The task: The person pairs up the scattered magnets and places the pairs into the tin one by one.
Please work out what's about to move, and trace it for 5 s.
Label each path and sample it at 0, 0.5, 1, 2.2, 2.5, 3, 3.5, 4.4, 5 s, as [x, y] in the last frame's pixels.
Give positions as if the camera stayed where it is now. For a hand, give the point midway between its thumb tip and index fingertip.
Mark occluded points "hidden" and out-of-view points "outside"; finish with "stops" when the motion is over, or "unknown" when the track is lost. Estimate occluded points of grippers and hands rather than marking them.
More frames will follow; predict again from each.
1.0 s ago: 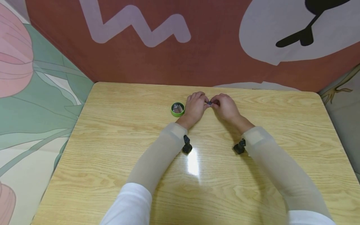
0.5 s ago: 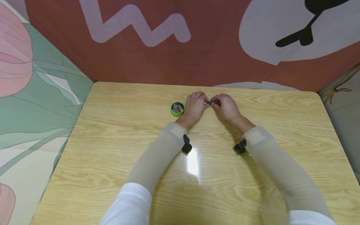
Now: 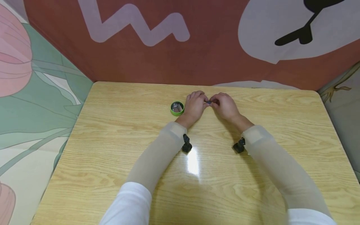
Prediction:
left hand: [210, 103] [210, 103] [210, 104] [211, 103] [212, 101] [212, 99] [206, 97] [187, 100] [179, 102]

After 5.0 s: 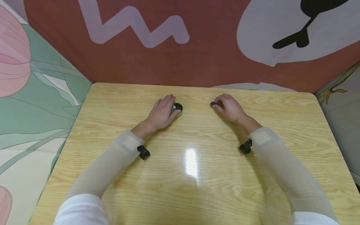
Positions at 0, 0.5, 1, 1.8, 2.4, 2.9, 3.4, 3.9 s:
small dark magnet pair: [213, 104] [205, 103] [198, 102] [184, 103] [179, 106] stops
right hand: [216, 104] [209, 103] [201, 103] [187, 104] [181, 105] stops

